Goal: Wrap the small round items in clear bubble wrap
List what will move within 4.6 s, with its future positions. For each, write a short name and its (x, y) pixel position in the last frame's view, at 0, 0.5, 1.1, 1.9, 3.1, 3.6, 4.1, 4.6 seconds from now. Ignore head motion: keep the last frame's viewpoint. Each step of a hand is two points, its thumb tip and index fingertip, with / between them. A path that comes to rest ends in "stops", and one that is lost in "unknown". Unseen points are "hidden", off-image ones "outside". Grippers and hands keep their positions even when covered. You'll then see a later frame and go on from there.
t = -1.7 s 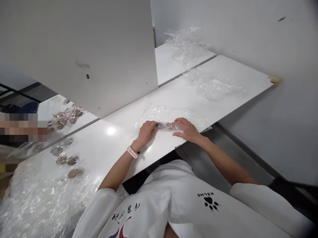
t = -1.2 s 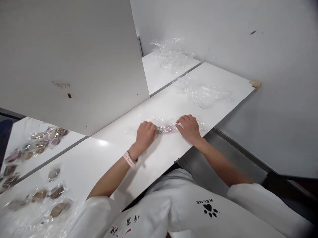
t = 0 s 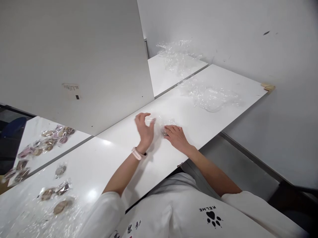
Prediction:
clear bubble wrap sheet: (163, 127) (168, 132) (165, 124) hidden hidden hidden hidden hidden
small round bagged items: (164, 132) (168, 134) (164, 124) hidden hidden hidden hidden hidden
clear bubble wrap sheet: (210, 96) (210, 96) (210, 96) (197, 95) (166, 132) (164, 129) stops
left hand: (151, 121)/(151, 118) (166, 125)/(168, 122) unknown
right hand: (165, 134)/(162, 131) (170, 140)/(166, 131) (168, 129)/(165, 119) (193, 90)/(193, 93) (163, 144)/(157, 137) (162, 147)/(155, 140) stops

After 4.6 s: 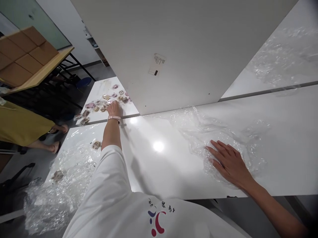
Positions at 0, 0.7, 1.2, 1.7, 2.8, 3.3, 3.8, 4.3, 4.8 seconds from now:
clear bubble wrap sheet: (221, 139) (219, 138) (227, 147) (272, 167) (270, 154) (261, 141) (258, 138) (263, 140) (286, 137)
small round bagged items: hidden (116, 101) (169, 116) (252, 166) (251, 158) (247, 141) (247, 134) (252, 137) (271, 133)
left hand: (117, 107)/(117, 104) (124, 105)/(122, 102) (169, 115)/(174, 106) (246, 175)/(253, 158) (244, 165)/(251, 156) (239, 135)/(240, 130) (227, 127)/(229, 128) (237, 139)/(239, 124) (263, 131)/(264, 116)
right hand: (212, 160)/(206, 147) (212, 159)/(206, 146) (219, 164)/(217, 144) (286, 182)/(275, 165) (258, 173)/(253, 156) (258, 140)/(260, 138) (271, 143)/(261, 141) (275, 146)/(268, 143) (291, 152)/(282, 141)

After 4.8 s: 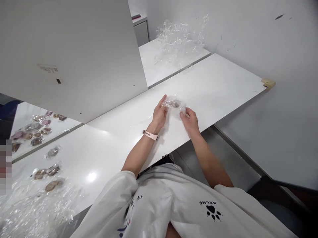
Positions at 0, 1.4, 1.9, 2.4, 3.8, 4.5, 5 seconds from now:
clear bubble wrap sheet: (173, 104) (148, 74) hidden hidden hidden hidden hidden
clear bubble wrap sheet: hidden hidden hidden (232, 19) (154, 128) (108, 154) (122, 123)
loose bunch of bubble wrap sheets: (180, 43) (180, 43) (180, 52) (228, 23) (183, 97) (187, 95) (200, 87)
left hand: (168, 105)/(167, 94) (159, 113)/(160, 111) (160, 114)/(161, 111) (165, 50)/(166, 50) (123, 120)/(115, 114) unknown
right hand: (181, 113)/(181, 107) (145, 67)/(149, 65) (185, 80)/(184, 81) outside (174, 110)/(169, 108) (147, 136)/(141, 129) (167, 103)/(163, 105)

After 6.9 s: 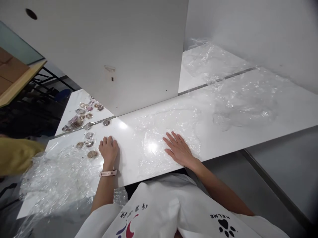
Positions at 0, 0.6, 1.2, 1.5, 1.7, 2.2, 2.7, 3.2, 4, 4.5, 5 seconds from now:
clear bubble wrap sheet: (168, 136) (163, 138) (157, 139) (158, 139) (158, 139) (155, 141) (156, 147) (153, 137) (152, 143) (150, 146) (149, 146)
small round bagged items: hidden hidden hidden hidden (87, 145) (148, 150) (151, 158) (150, 144) (152, 150) (150, 147) (149, 147)
left hand: (114, 141)/(110, 137) (107, 149)/(105, 144) (97, 155)/(102, 149) (93, 156)/(96, 147) (90, 156)/(88, 148) (146, 149)/(148, 139) (145, 182)/(145, 175) (136, 142)/(137, 143) (144, 151)/(139, 146) (137, 148)/(137, 150) (139, 154)/(143, 148)
right hand: (165, 150)/(162, 138) (159, 153)/(155, 141) (150, 156)/(146, 145) (150, 156)/(146, 145) (151, 156)/(146, 145) (156, 156)/(153, 142) (169, 174)/(166, 171) (158, 140)/(160, 140) (154, 148)/(158, 144) (155, 146)/(159, 148) (155, 152)/(153, 146)

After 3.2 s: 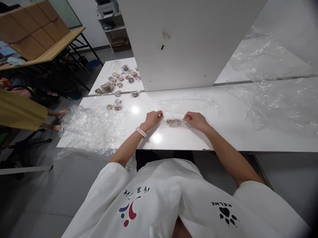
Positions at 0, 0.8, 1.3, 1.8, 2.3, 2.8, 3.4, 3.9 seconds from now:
clear bubble wrap sheet: (180, 116) (178, 120) (176, 122) (174, 122) (175, 118) (183, 115) (236, 79) hidden
small round bagged items: (173, 122) (174, 127) (173, 124) (172, 124) (173, 119) (182, 114) (236, 79) hidden
left hand: (161, 116)/(162, 117) (169, 125)/(165, 120) (163, 120)/(162, 123) (163, 127)/(167, 123) (164, 122)/(166, 112) (180, 114)/(181, 107) (174, 115)/(175, 115) (174, 114)/(175, 115)
right hand: (184, 119)/(186, 120) (180, 124)/(182, 123) (182, 122)/(183, 127) (180, 128)/(178, 123) (184, 117)/(183, 115) (191, 115)/(183, 113) (239, 76)/(240, 80) (221, 70)/(223, 70)

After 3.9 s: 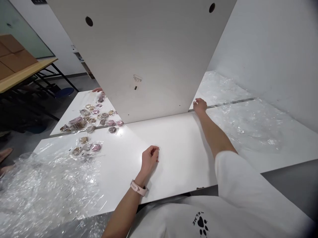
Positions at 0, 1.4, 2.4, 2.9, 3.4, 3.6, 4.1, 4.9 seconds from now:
clear bubble wrap sheet: hidden (162, 163) (164, 163) (164, 166) (163, 162) (164, 155) (165, 156) (167, 159)
small round bagged items: hidden (90, 152) (165, 176) (163, 179) (163, 179) (164, 170) (163, 171) (164, 168)
left hand: (158, 151)/(159, 151) (99, 152)/(89, 147) (164, 188)/(163, 167) (155, 199)/(155, 199) (150, 169)/(149, 172) (150, 164)/(150, 167) (156, 172)/(156, 166) (151, 163)/(151, 165)
right hand: (192, 101)/(193, 101) (173, 169)/(169, 160) (186, 165)/(181, 155) (189, 194)/(173, 192) (179, 169)/(182, 176) (180, 157)/(182, 156) (173, 172)/(169, 167) (176, 164)/(176, 167)

